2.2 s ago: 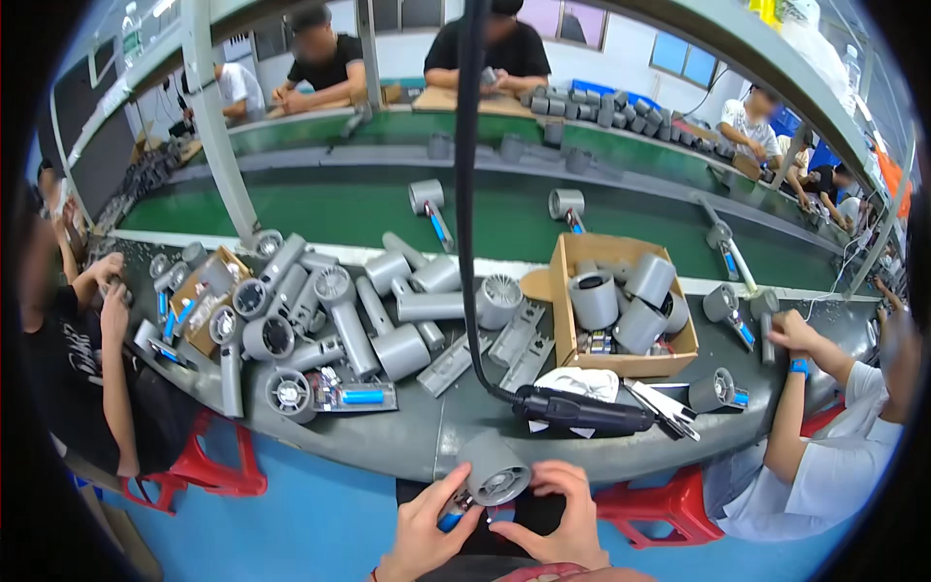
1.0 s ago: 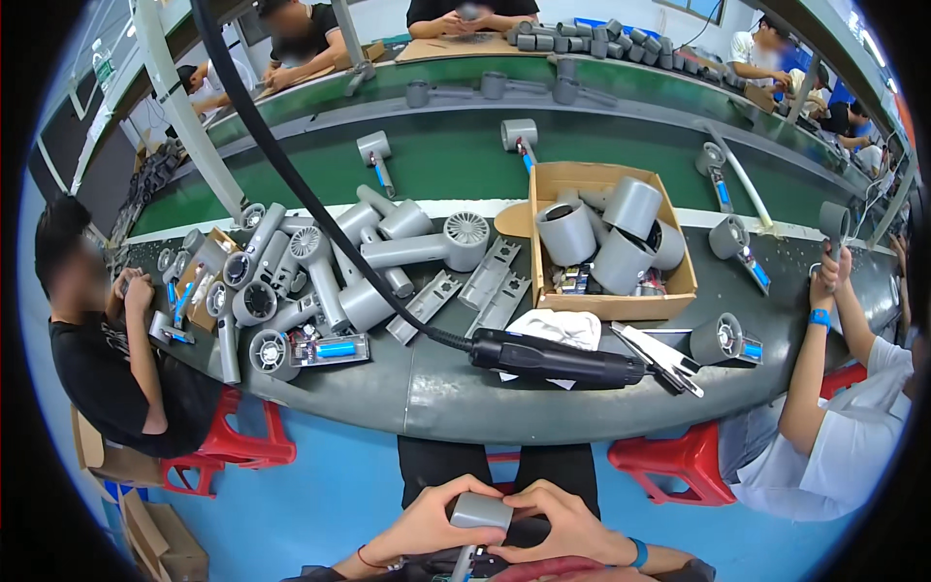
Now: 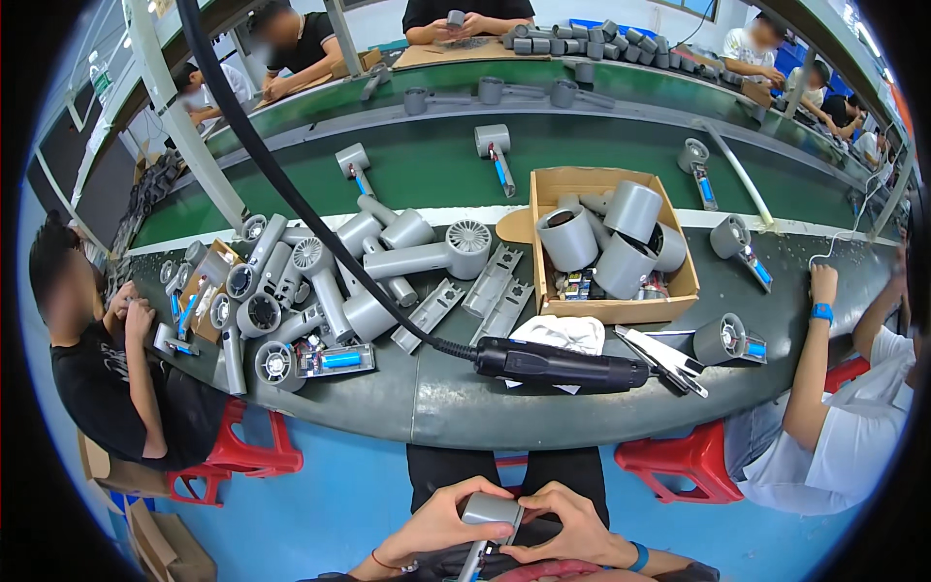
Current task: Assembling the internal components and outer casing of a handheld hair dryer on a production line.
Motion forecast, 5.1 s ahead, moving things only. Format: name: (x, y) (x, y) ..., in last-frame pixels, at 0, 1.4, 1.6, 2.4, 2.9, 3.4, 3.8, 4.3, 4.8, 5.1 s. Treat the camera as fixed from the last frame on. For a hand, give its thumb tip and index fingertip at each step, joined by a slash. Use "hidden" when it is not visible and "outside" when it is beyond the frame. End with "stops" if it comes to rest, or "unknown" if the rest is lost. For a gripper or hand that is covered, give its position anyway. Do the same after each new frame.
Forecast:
gray motor cylinder with white fan blades: (502, 518) (569, 439) (544, 440) (516, 451) (514, 461) (516, 476) (523, 484) (534, 499) stops
open gray dryer casing with blue battery: (479, 527) (417, 379) stops
left hand: (511, 527)/(510, 498) (434, 402)/(371, 342) (492, 491)/(462, 408) (545, 476)/(551, 408) (545, 484)/(539, 425) (547, 495)/(532, 448) (548, 501)/(536, 456) (555, 527)/(551, 474) (560, 532)/(563, 481) (557, 529)/(560, 480)
right hand: (504, 549)/(519, 502) (541, 479)/(577, 412) (522, 485)/(544, 403) (554, 468)/(543, 434) (540, 477)/(534, 445) (542, 488)/(539, 462) (544, 500)/(543, 475) (556, 516)/(562, 495) stops

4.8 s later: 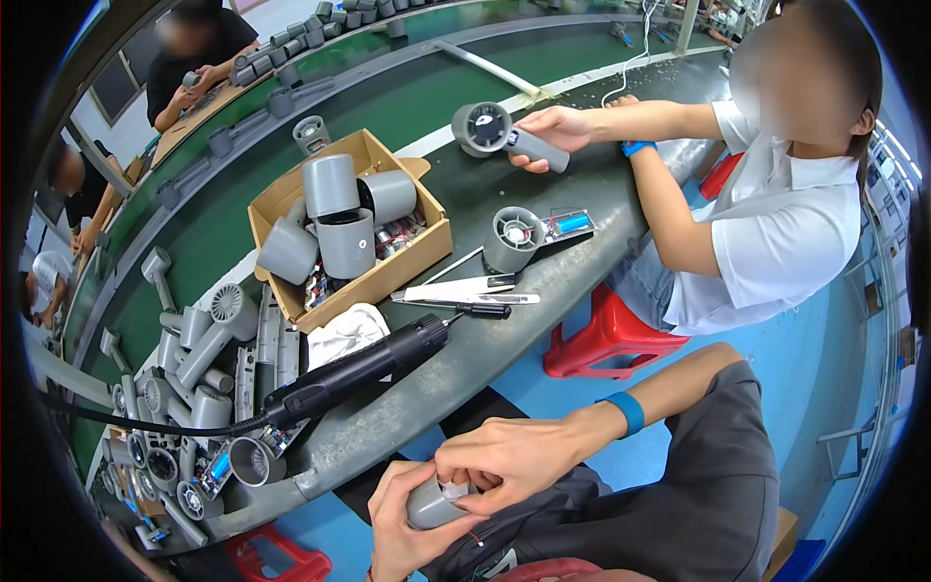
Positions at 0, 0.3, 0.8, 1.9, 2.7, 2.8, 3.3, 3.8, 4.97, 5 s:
gray motor cylinder with white fan blades: (436, 502) (433, 498) (430, 501) (410, 495) (394, 476) (384, 468) (384, 443) (384, 444) (416, 442) (410, 446)
assembled gray dryer with black center cap: (495, 132) (495, 132) (495, 132) (495, 132) (495, 132) (495, 132) (495, 132) (495, 132) (677, 556) outside
left hand: (482, 512)/(438, 471) (479, 510)/(437, 470) (474, 509)/(428, 472) (446, 508)/(409, 461) (425, 505)/(383, 446) (416, 488)/(370, 439) (410, 466)/(362, 429) (400, 470)/(364, 425) (449, 472)/(408, 414) (452, 472)/(411, 412)
right hand: (465, 505)/(454, 481) (461, 503)/(452, 480) (461, 504)/(440, 482) (450, 506)/(414, 473) (512, 401)/(500, 392) (514, 390)/(501, 383) (511, 379)/(497, 371) (528, 380)/(519, 383) (757, 506)/(764, 319) (771, 532)/(821, 351)

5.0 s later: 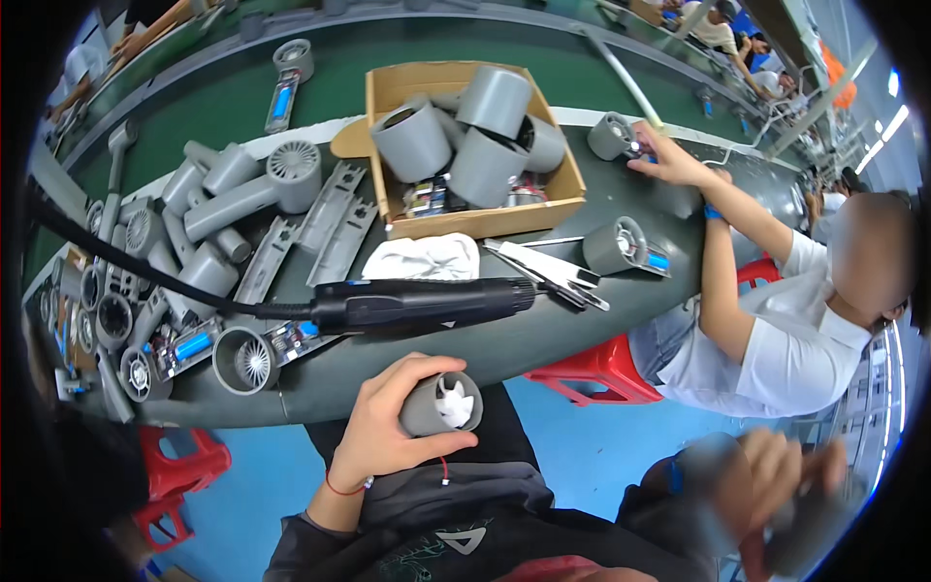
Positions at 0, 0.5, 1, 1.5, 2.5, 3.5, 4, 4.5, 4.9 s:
gray motor cylinder with white fan blades: (442, 404) (442, 403) (453, 386) (380, 391) (321, 423) (193, 384) (199, 390) stops
assembled gray dryer with black center cap: (804, 517) (751, 539) hidden hidden hidden (439, 378) (435, 409) (769, 480) (812, 536)
left hand: (475, 444)/(456, 368) (474, 437)/(458, 363) (474, 425)/(456, 351) (407, 431)/(383, 355) (336, 450)/(322, 385) (215, 388)/(166, 363) (237, 476)/(184, 446) (401, 467)/(356, 399) (403, 422)/(396, 390)
right hand: (750, 556)/(837, 424) (745, 534)/(810, 448) (704, 526)/(672, 509) (637, 436)/(571, 435) (687, 393)/(654, 445) (427, 427)/(386, 390) (415, 452)/(396, 427) (689, 538)/(626, 472) (748, 558)/(785, 521)

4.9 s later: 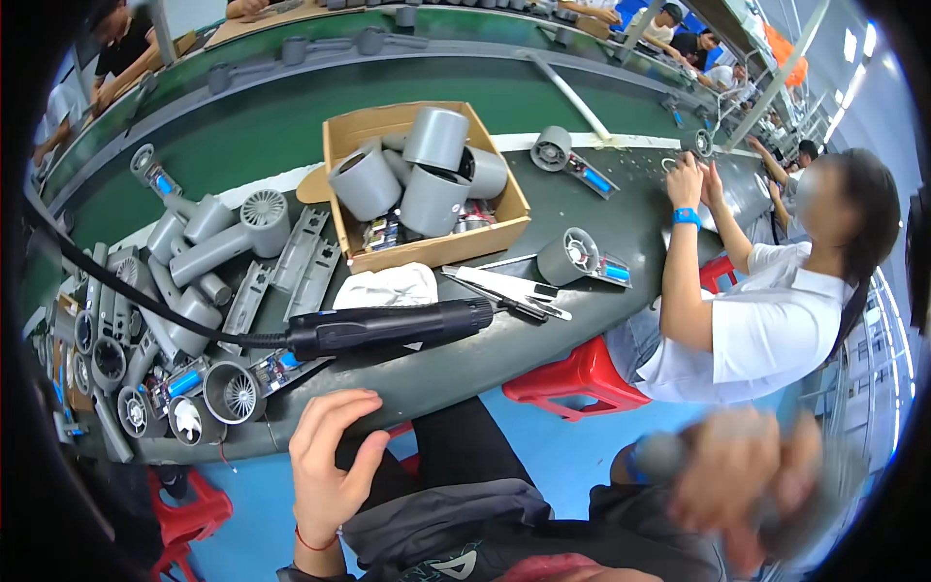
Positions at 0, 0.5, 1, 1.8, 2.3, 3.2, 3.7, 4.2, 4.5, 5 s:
assembled gray dryer with black center cap: (807, 495) (797, 521) (685, 486) (690, 493) (804, 332) (419, 447) (365, 430) (347, 408) (348, 406) (349, 399)
white cloth: (387, 288) (387, 288) (387, 288) (387, 288) (387, 288) (387, 288) (387, 288) (387, 288) (352, 322) (496, 375)
right hand: (745, 530)/(773, 486) (745, 558)/(745, 534) (726, 570)/(742, 547) outside/(729, 568) (792, 468)/(746, 459) (401, 498)/(393, 494) (389, 458)/(395, 468) (407, 338)/(372, 306) (409, 328)/(399, 312) (644, 390)/(604, 303)

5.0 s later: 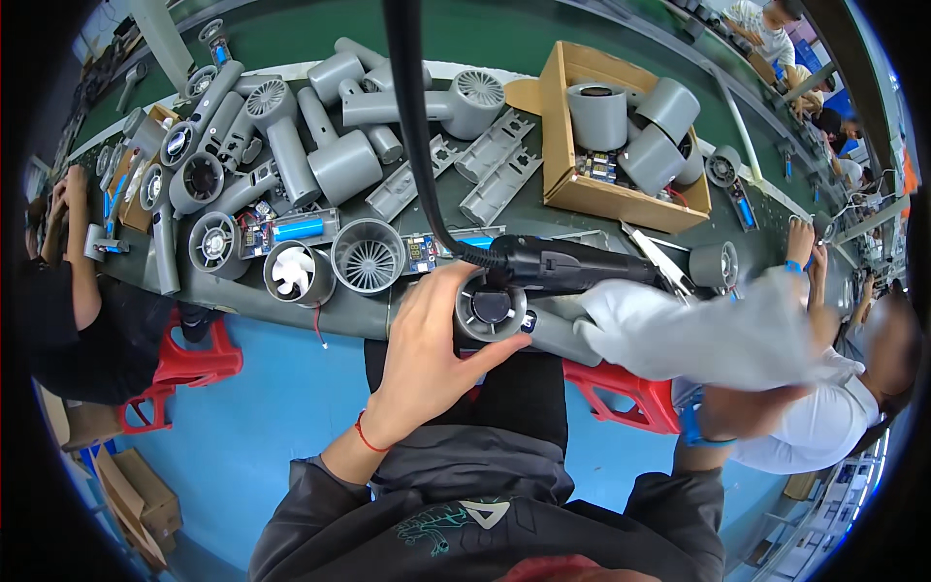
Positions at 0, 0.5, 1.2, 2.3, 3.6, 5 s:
assembled gray dryer with black center cap: (498, 310) (483, 309) (459, 310) (496, 314) (502, 312) (479, 315)
white cloth: (691, 335) (516, 328) (527, 322) (567, 323) (549, 324) (533, 313)
metal tweezers: hidden hidden hidden (683, 293) (564, 329) (519, 324)
left hand: (518, 339)/(477, 267) (495, 346)/(478, 269) (488, 340)/(464, 275) (530, 342)/(490, 273) (537, 345)/(492, 269) (531, 336)/(473, 273)
right hand: (780, 390)/(784, 309) (538, 367)/(531, 354) (531, 368)/(516, 355) (701, 310)/(694, 285) (606, 353)/(592, 324) (575, 344)/(551, 324)

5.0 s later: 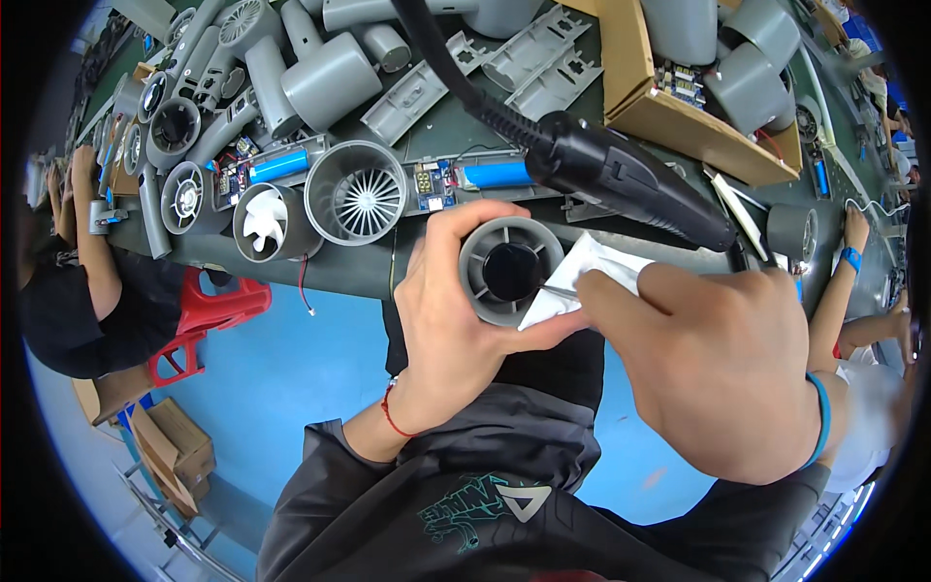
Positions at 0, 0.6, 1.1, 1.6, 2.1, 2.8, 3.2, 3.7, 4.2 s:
assembled gray dryer with black center cap: (512, 271) (506, 268) (517, 269) (523, 269) (537, 264) (540, 266) (535, 265) (528, 261) (529, 255)
metal tweezers: (564, 292) (558, 288) (571, 289) (570, 283) (613, 275) (577, 280) (579, 278) (574, 275) (578, 271)
right hand: (636, 331)/(609, 299) (638, 325)/(607, 282) (641, 326)/(619, 282) (629, 304)/(638, 292) (656, 308)/(674, 299) (646, 309)/(637, 297) (638, 307)/(633, 294) (628, 298)/(626, 287) (623, 296)/(625, 288)

